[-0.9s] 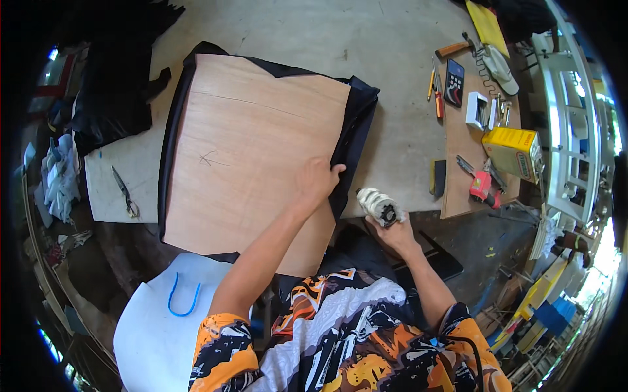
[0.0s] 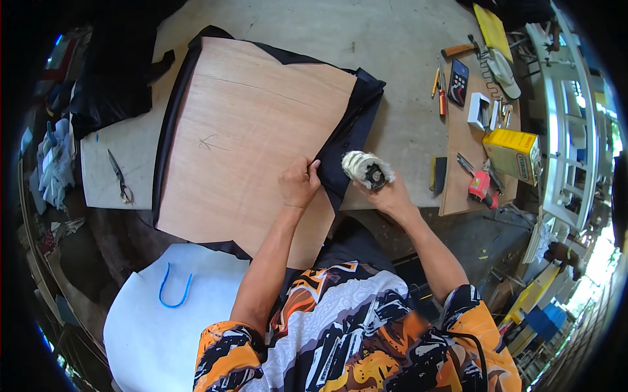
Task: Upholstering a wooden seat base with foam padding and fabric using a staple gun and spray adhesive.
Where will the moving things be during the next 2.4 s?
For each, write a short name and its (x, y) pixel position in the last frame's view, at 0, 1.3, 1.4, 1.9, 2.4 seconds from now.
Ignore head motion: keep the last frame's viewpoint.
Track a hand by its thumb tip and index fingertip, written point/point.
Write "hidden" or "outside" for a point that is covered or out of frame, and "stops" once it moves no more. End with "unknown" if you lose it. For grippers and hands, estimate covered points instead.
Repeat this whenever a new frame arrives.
plywood seat base with black fabric: (260, 147) (257, 147) (257, 148) (253, 147) (270, 185)
yellow pneumatic staple gun: (368, 172) (424, 147) (422, 149) (422, 160) (422, 160)
left hand: (314, 163)/(310, 168) (318, 163)/(314, 165) (318, 169)/(314, 170) (177, 235)/(166, 237) (213, 237)/(239, 243)
right hand: (361, 188)/(362, 173) (415, 164)/(425, 155) (394, 176)/(404, 155) (314, 236)/(326, 237) (399, 303)/(398, 310)

